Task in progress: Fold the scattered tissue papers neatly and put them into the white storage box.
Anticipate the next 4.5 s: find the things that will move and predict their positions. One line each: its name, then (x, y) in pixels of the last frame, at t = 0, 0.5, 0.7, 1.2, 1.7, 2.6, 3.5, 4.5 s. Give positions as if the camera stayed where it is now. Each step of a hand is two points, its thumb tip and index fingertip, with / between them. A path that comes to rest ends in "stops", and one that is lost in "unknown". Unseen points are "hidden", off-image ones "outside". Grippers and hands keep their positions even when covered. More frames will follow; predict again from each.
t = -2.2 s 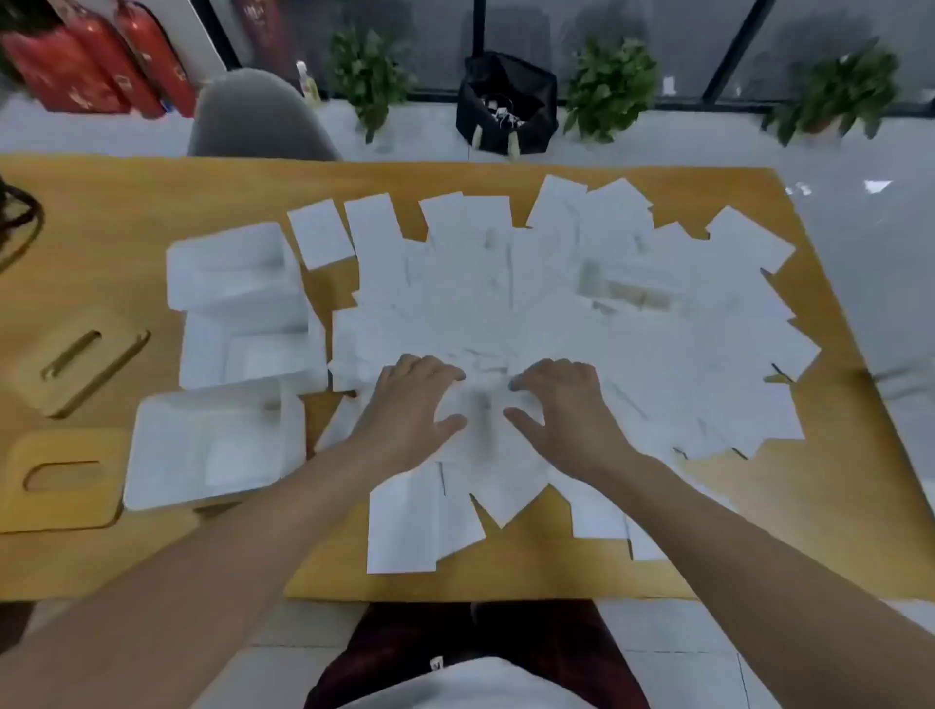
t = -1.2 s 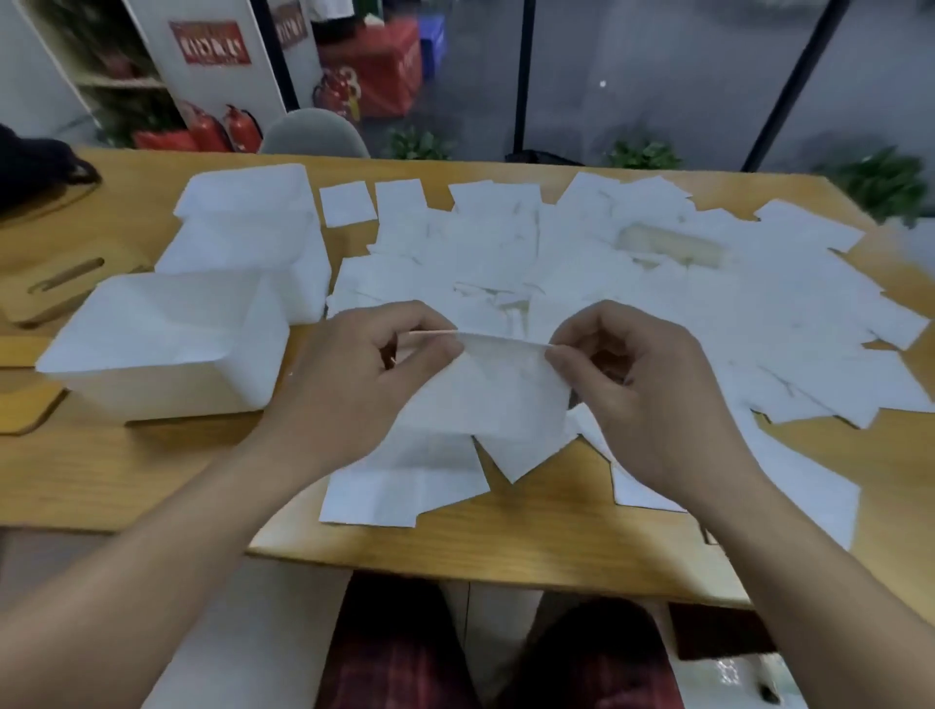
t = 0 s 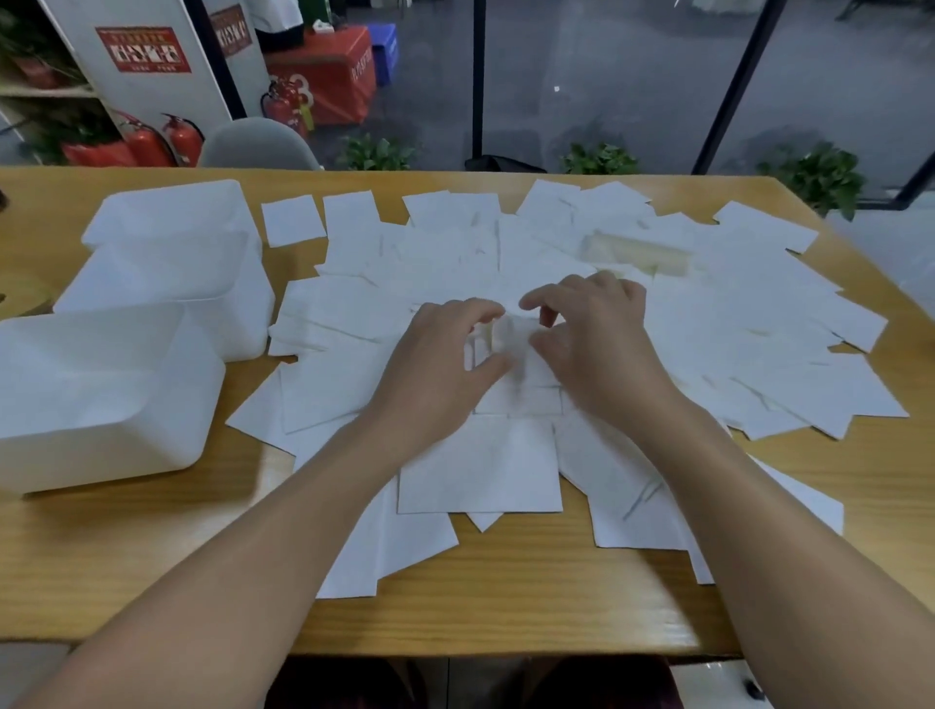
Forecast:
white tissue: (535, 355) (526, 342) (508, 361) (480, 472) (483, 473) (483, 473) hidden hidden
white tissue: hidden hidden hidden (503, 378) (503, 378) (497, 377) (482, 464) (470, 470)
left hand: (509, 355)/(501, 313) (478, 323)/(485, 321) (468, 314)/(473, 324) (437, 419)/(429, 434) (452, 415)/(439, 416) (458, 403)/(463, 382) (431, 417)/(453, 403) (383, 397)/(388, 389)
right hand: (542, 333)/(526, 308) (549, 314)/(552, 300) (551, 319)/(550, 324) (529, 425)/(529, 412) (508, 412)/(509, 404) (513, 387)/(514, 395) (517, 415)/(512, 411) (490, 414)/(489, 417)

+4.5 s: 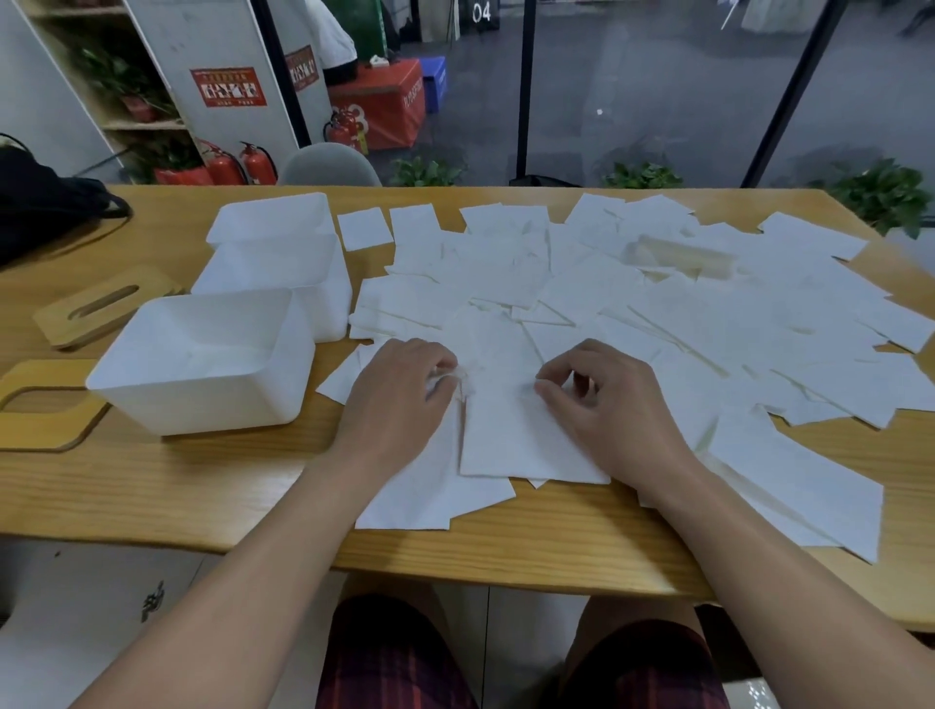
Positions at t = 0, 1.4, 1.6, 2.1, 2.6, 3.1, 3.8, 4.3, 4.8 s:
white tissue: hidden (541, 439) (540, 443) (516, 444) (516, 444) hidden hidden hidden hidden
white tissue: (412, 490) (412, 490) (412, 490) (412, 490) (418, 504) (462, 490) (533, 551) (545, 483) (580, 505)
left hand: (450, 372)/(453, 366) (491, 406)/(488, 374) (490, 410)/(481, 373) (456, 461)/(431, 422) (411, 441)/(412, 451) (430, 418)/(442, 426) (528, 444)/(509, 363) (497, 416)/(483, 374) (497, 414)/(483, 382)
right hand: (544, 386)/(544, 389) (593, 409)/(591, 389) (589, 415)/(584, 396) (574, 424)/(576, 408) (559, 436)/(564, 433) (494, 483)/(508, 433) (575, 459)/(533, 433) (589, 405)/(596, 378) (649, 430)/(657, 412)

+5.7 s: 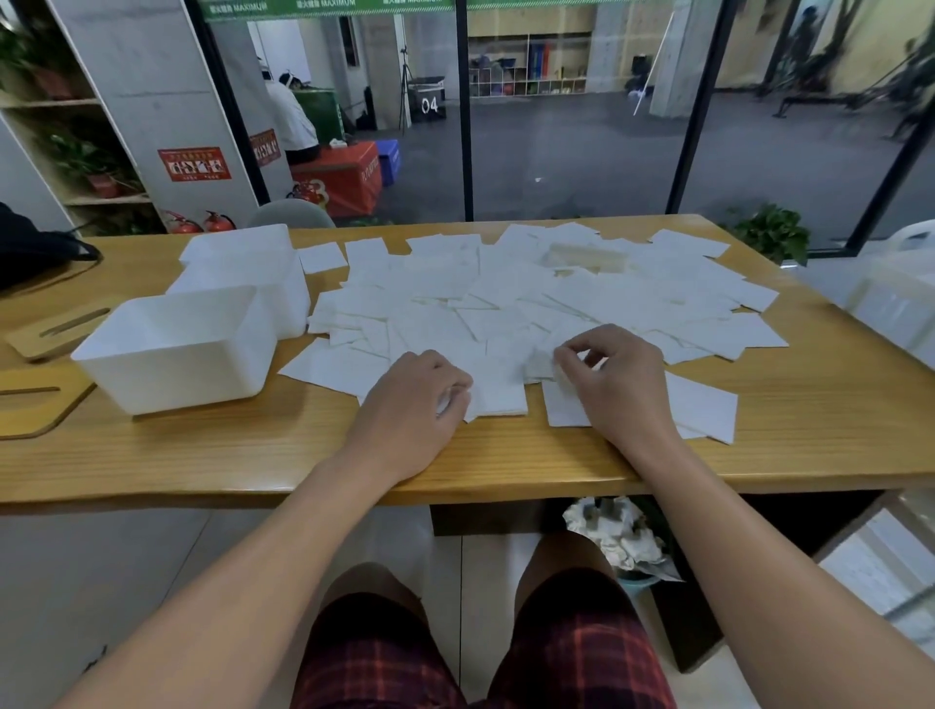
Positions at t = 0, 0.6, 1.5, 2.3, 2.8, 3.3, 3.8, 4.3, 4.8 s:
white tissue: (552, 365) (537, 373) (483, 371) (479, 396) (479, 396) hidden hidden hidden hidden
white tissue: (565, 408) (565, 408) (565, 408) (563, 399) (601, 389) (527, 401) (467, 381) (465, 388) (501, 394)
left hand: (465, 388)/(469, 384) (507, 339)/(514, 339) (446, 324)/(459, 317) (425, 351)/(426, 346) (506, 356)/(523, 354) (520, 363)/(527, 342) (433, 358)/(440, 335) (426, 355)/(415, 336) (482, 366)/(484, 354)
right hand: (561, 350)/(560, 359) (561, 354)/(546, 332) (543, 357)/(544, 355) (535, 395)/(545, 390) (563, 373)/(562, 382) (567, 363)/(545, 336) (525, 353)/(524, 361) (526, 357)/(518, 332) (602, 389)/(616, 385)

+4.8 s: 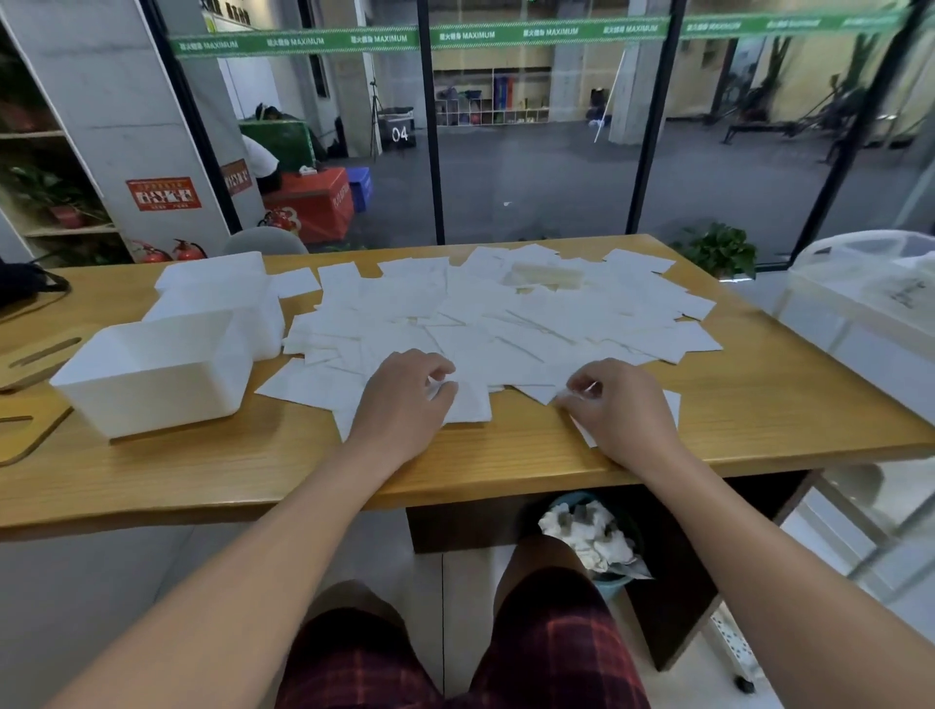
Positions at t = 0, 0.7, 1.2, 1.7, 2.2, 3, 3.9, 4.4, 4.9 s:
white tissue: (643, 414) (526, 396) (446, 381) (442, 393) (469, 399) (469, 399) hidden hidden hidden
white tissue: (615, 414) (615, 414) (615, 414) (615, 414) (580, 410) (502, 423) (411, 392) (413, 374) (413, 374)
left hand: (449, 376)/(450, 366) (506, 350)/(510, 349) (398, 345)/(413, 351) (395, 368)/(384, 356) (452, 383)/(460, 388) (518, 389)/(515, 366) (390, 369)/(389, 368) (416, 342)/(421, 348) (415, 351)/(424, 356)
right hand: (558, 393)/(571, 389) (509, 399)/(504, 390) (500, 361)/(498, 362) (482, 369)/(488, 351) (549, 407)/(564, 399) (538, 381)/(526, 373) (477, 372)/(476, 360) (433, 354)/(450, 348) (441, 348)/(454, 346)

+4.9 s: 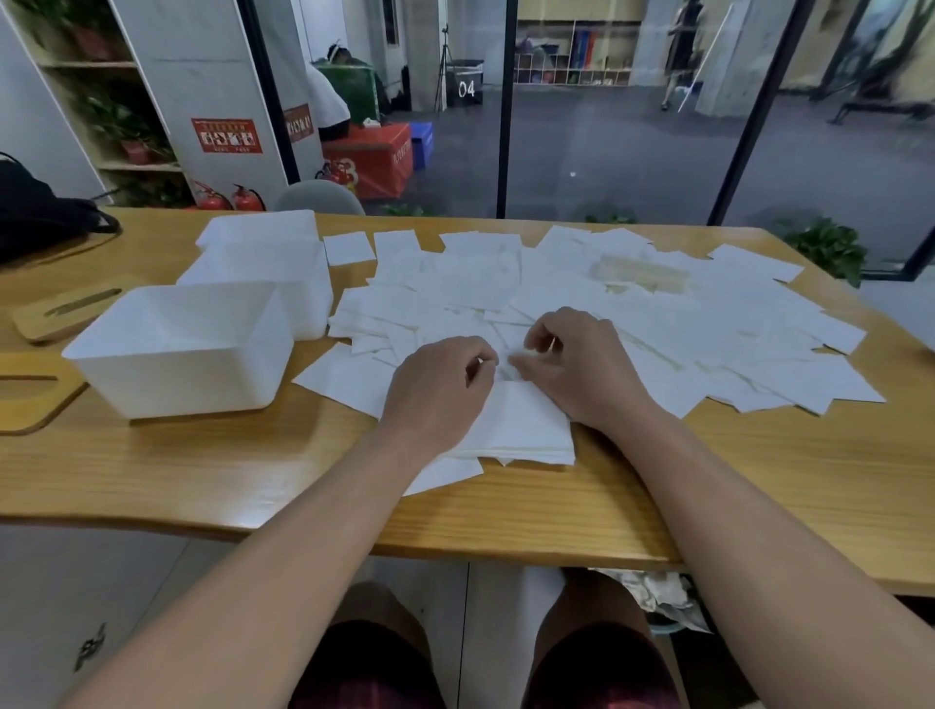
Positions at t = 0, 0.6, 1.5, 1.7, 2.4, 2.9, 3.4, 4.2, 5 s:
white tissue: (508, 361) (520, 380) (488, 368) (503, 387) (493, 418) (493, 418) (493, 418) (493, 418) hidden
white tissue: hidden hidden hidden hidden (458, 339) (464, 340) (442, 315) (508, 351) (496, 418)
left hand: (484, 358)/(494, 365) (499, 355)/(521, 316) (443, 338)/(457, 316) (459, 366)/(468, 340) (464, 337)/(440, 311) (470, 328)/(457, 303) (412, 286)/(409, 290) (470, 323)/(469, 316) (459, 349)/(464, 343)
right hand: (516, 357)/(532, 357) (532, 337)/(531, 350) (521, 346)/(513, 335) (546, 361)/(532, 345) (520, 385)/(522, 375) (515, 387)/(520, 378) (517, 390)/(524, 384) (553, 344)/(544, 318) (532, 381)/(531, 369)

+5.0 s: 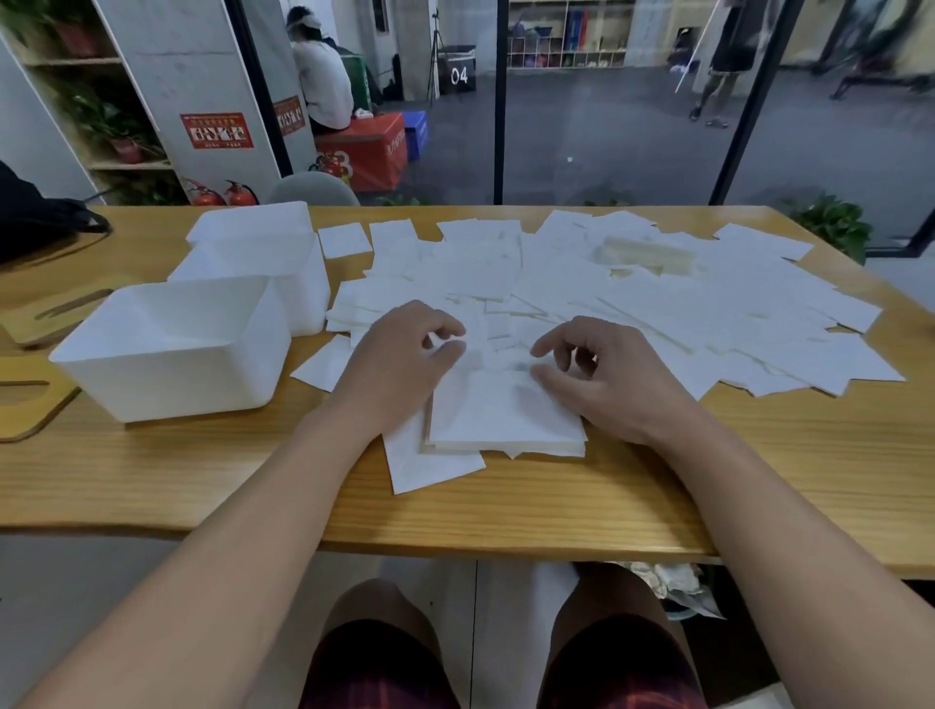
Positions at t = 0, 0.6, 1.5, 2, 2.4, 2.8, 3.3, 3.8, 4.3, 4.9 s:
white tissue: (460, 333) (467, 341) (514, 338) (507, 402) (508, 416) (500, 416) stops
white tissue: hidden hidden hidden hidden hidden (452, 330) (455, 334) (468, 316) (509, 336) (509, 349)
left hand: (461, 340)/(466, 333) (485, 351)/(480, 360) (472, 312)/(478, 299) (467, 369)/(463, 327) (460, 370)/(454, 340) (466, 340)/(423, 306) (445, 339)/(419, 340) (437, 300)/(437, 306) (495, 334)/(472, 266) (473, 332)/(469, 284)
right hand: (538, 370)/(537, 358) (523, 396)/(529, 382) (549, 335)/(558, 300) (571, 388)/(568, 333) (561, 402)/(558, 364) (539, 408)/(541, 396) (538, 413)/(539, 399) (543, 379)/(547, 365) (522, 319)/(524, 269) (554, 337)/(569, 272)

